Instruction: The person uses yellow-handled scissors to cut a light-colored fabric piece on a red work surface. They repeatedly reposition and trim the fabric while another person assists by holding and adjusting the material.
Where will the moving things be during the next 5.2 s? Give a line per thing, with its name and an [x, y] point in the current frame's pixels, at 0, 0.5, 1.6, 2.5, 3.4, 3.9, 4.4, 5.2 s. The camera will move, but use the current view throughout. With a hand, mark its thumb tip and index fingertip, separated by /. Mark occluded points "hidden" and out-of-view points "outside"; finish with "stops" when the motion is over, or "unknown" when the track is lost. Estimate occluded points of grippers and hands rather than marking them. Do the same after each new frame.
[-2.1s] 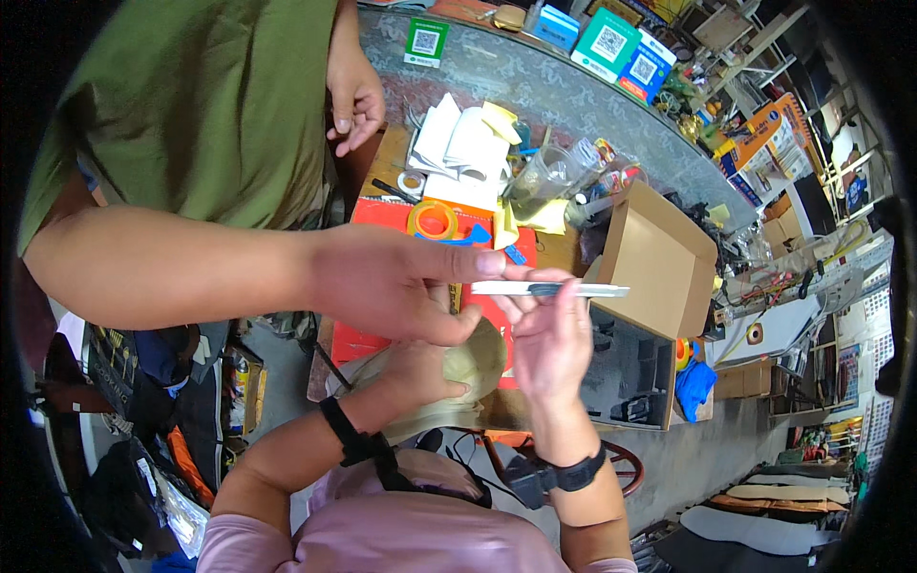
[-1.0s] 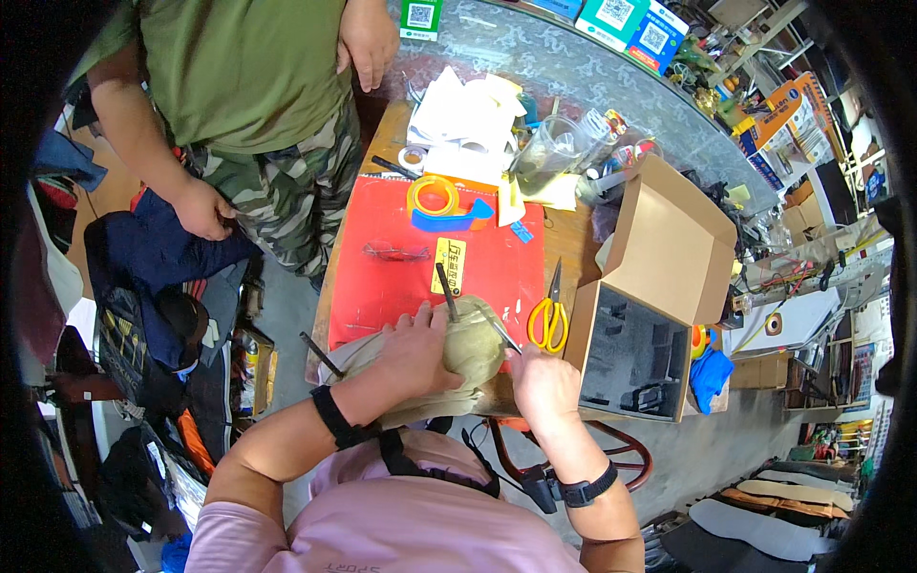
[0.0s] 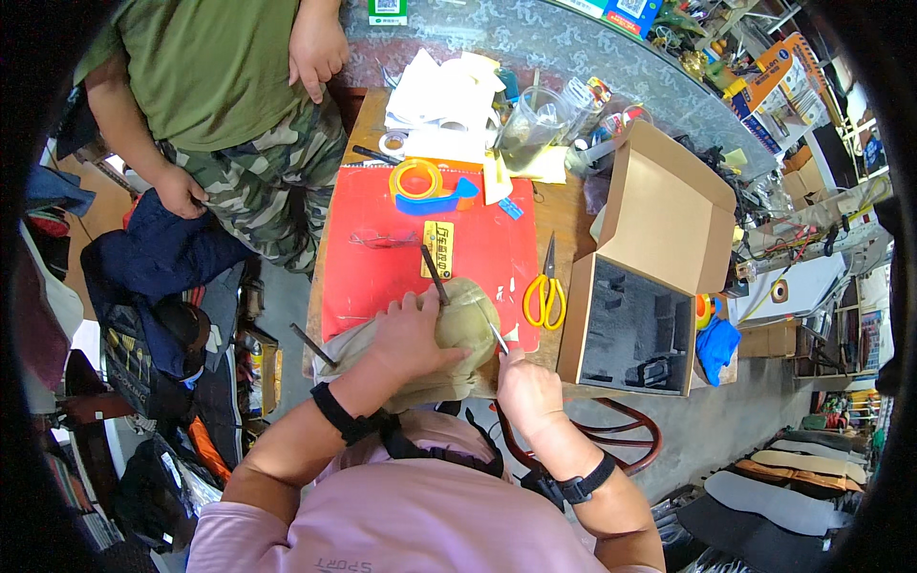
silver utility knife: [500, 341] [497, 350] [492, 365] [496, 310] [497, 305] [491, 302] [509, 342] [484, 364]
left hand: [463, 352]/[427, 295] [460, 352]/[428, 292] [458, 350]/[426, 287] [458, 355]/[425, 289] [468, 360]/[433, 291] [465, 358]/[431, 290] [464, 359]/[431, 293] [443, 321]/[422, 274]
right hand: [504, 363]/[515, 368] [494, 363]/[509, 371] [487, 372]/[499, 380] [500, 325]/[517, 339] [509, 326]/[519, 334] [498, 326]/[511, 333] [512, 362]/[525, 368] [482, 378]/[493, 385]

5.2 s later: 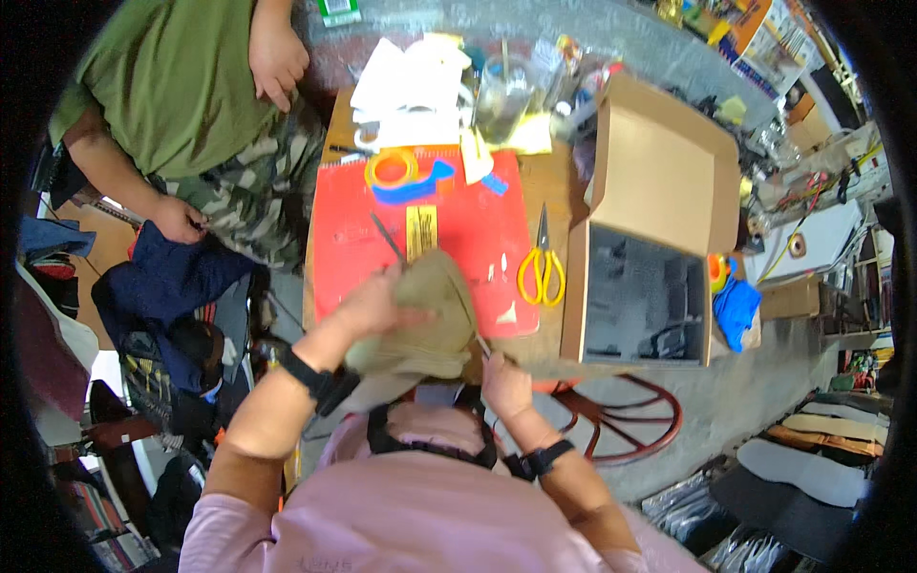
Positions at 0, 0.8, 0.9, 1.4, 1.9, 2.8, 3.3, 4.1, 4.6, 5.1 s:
silver utility knife: [484, 347] [492, 364] [490, 359] [487, 367] [530, 375] [513, 301] [546, 333] [481, 394] [484, 389] [486, 387]
foam headrest with metal rods: [415, 327] [422, 324] [422, 321] [420, 325] [416, 334] [407, 363] [428, 315] [413, 321] stops
light gray fabric headrest cover: hidden [337, 333] [337, 332] [338, 332] [339, 332] [324, 343] [372, 274] [367, 262] [374, 258] [366, 261]
left hand: [428, 306]/[406, 261] [453, 364]/[429, 274] [456, 362]/[429, 273] [448, 363]/[428, 270] [450, 362]/[434, 277] [441, 300]/[429, 306] [478, 355]/[470, 344] [445, 350]/[461, 332] [448, 357]/[465, 342] [439, 364]/[457, 346]
right hand: [482, 361]/[496, 368] [490, 377]/[500, 385] [489, 379]/[498, 385] [486, 380]/[494, 386] [522, 394]/[523, 397] [502, 332]/[488, 331] [536, 361]/[522, 356] [499, 401]/[515, 394] [514, 392]/[516, 390] [516, 383]/[519, 381]

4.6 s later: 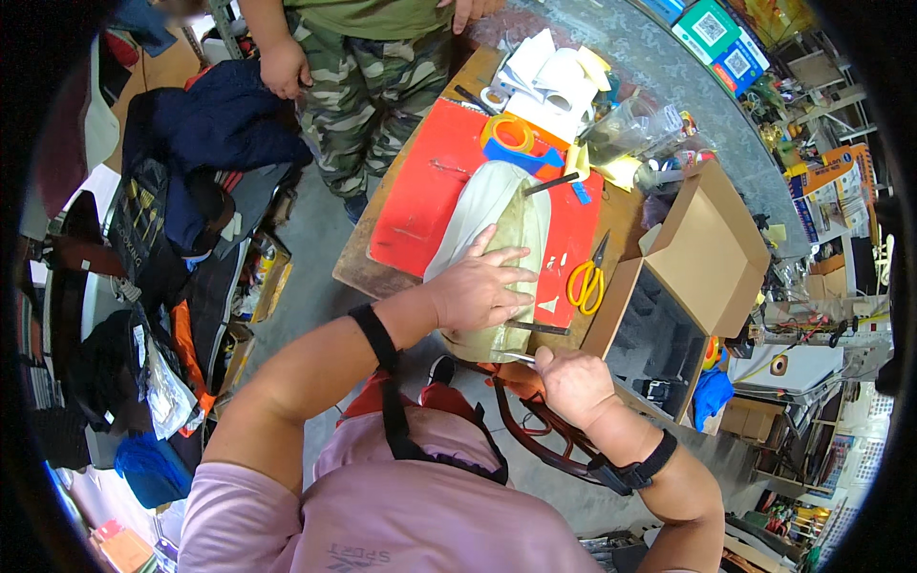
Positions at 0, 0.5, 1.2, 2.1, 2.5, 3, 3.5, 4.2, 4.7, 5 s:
silver utility knife: [523, 358] [523, 357] [535, 358] [527, 354] [520, 355] [521, 353] [506, 350] [507, 346] [499, 343] [494, 343]
left hand: [510, 314]/[527, 307] [496, 317]/[519, 308] [495, 314]/[518, 305] [479, 310]/[502, 301] [479, 308]/[509, 290] [488, 307]/[510, 285] [480, 306]/[505, 289] [481, 313]/[507, 294] [466, 306]/[505, 290] [466, 306]/[502, 290]
right hand: [549, 370]/[552, 369] [551, 364]/[555, 363] [559, 364]/[561, 361] [548, 363]/[553, 357] [526, 365]/[540, 362] [530, 357]/[543, 353] [526, 354]/[531, 350] [511, 351]/[520, 346] [504, 350]/[512, 343] [498, 348]/[505, 340]

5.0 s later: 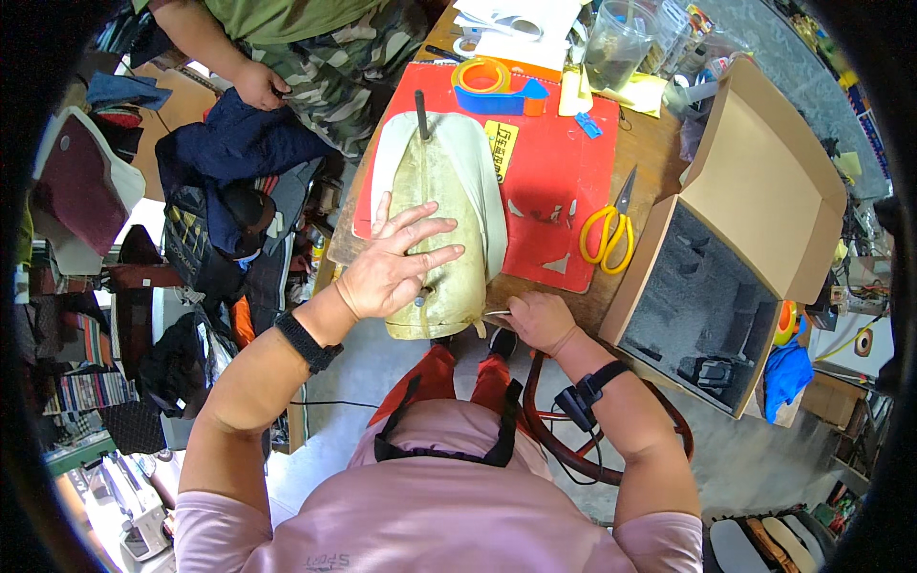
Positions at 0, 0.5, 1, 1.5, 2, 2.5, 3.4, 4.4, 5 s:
silver utility knife: [500, 312] [504, 305] [512, 309] [575, 343] [471, 289] [492, 296] [440, 255] [426, 253] [448, 282]
foam headrest with metal rods: [437, 231] [442, 231] [433, 226] [448, 294] [474, 251] [469, 240] [478, 238] [467, 240] [466, 251]
light gray fabric headrest cover: [401, 139] [457, 159] [396, 176] [296, 345] [409, 228] [392, 210] [383, 204] [371, 214] [365, 235]
left hand: [413, 275]/[459, 252] [421, 276]/[459, 251] [430, 286]/[450, 257] [400, 181]/[432, 206] [421, 204]/[435, 215] [436, 272]/[418, 256] [442, 266]/[405, 233] [440, 276]/[410, 237] [438, 288]/[408, 245]
right hand: [504, 319]/[514, 309] [505, 315]/[518, 308] [513, 320]/[528, 318] [548, 362]/[563, 368] [466, 317]/[476, 319] [468, 313]/[503, 295] [451, 280]/[470, 283] [436, 272]/[454, 272] [460, 311]/[475, 313]

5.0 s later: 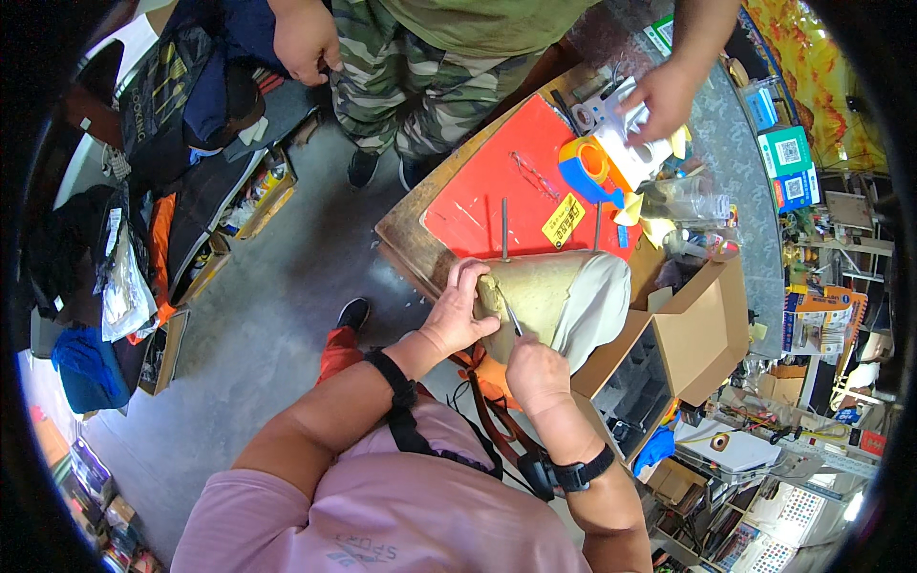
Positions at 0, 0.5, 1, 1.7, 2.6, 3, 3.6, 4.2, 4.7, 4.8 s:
silver utility knife: [512, 318] [518, 333] [521, 345] [516, 374] [520, 381] [544, 338] [532, 320] [518, 328] [533, 325] [533, 324]
foam headrest with metal rods: [542, 302] [544, 307] [544, 309] [540, 311] [555, 303] [558, 288] [561, 293] [564, 304] [562, 288] [551, 289]
light gray fabric headrest cover: [595, 304] [588, 315] [584, 312] [658, 270] stops
left hand: [492, 317]/[487, 268] [498, 322]/[493, 273] [497, 317]/[490, 270] [502, 313]/[490, 262] [504, 323]/[486, 260] [507, 317]/[471, 262] [516, 334]/[474, 273] [512, 340]/[480, 279] [548, 305]/[568, 288] [544, 303]/[568, 290]
right hand: [520, 348]/[525, 352] [521, 359]/[525, 365] [522, 367]/[528, 376] [519, 390]/[524, 395] [516, 396]/[525, 406] [544, 361]/[554, 377] [538, 343]/[548, 344] [524, 350]/[534, 352] [537, 339]/[542, 343] [537, 341]/[544, 346]

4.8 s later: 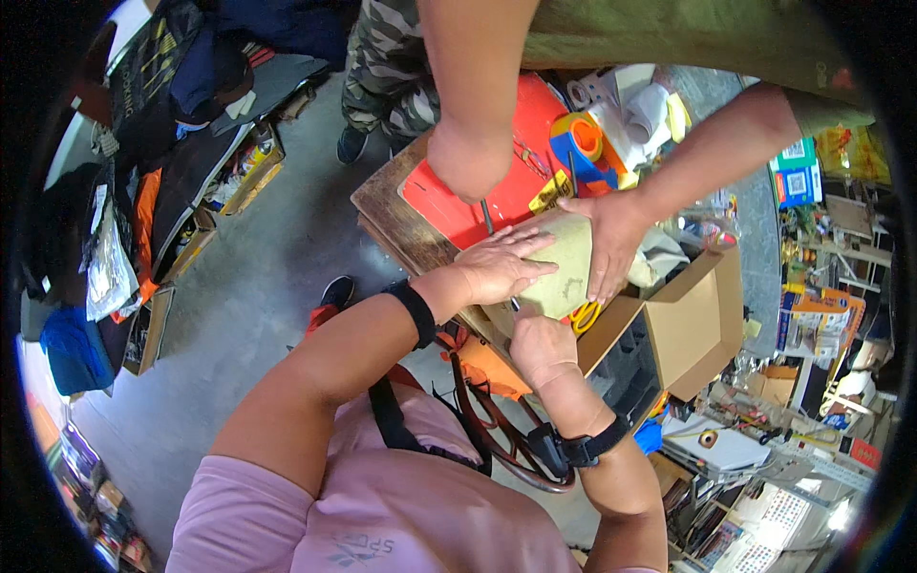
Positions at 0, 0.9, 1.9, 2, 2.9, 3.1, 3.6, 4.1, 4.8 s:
silver utility knife: [516, 305] [528, 356] [498, 363] [513, 369] [510, 346] [530, 347] [557, 351] [555, 368] [553, 379]
foam headrest with metal rods: [536, 268] [549, 274] [552, 278] [553, 277] [554, 275] [553, 276] [552, 276] [560, 265] [562, 270]
left hand: [528, 283]/[554, 270] [516, 275]/[547, 265] [513, 268]/[542, 259] [512, 268]/[542, 258] [516, 267]/[547, 255] [516, 265]/[546, 256] [514, 264]/[544, 253] [498, 277]/[508, 234] [503, 285]/[515, 239]
right hand: [519, 322]/[527, 329] [534, 375]/[540, 377] [497, 375]/[504, 373] [513, 382]/[521, 384] [521, 355]/[526, 348] [531, 358]/[535, 354] [540, 346]/[537, 347] [553, 376]/[539, 372] [547, 388]/[530, 392]

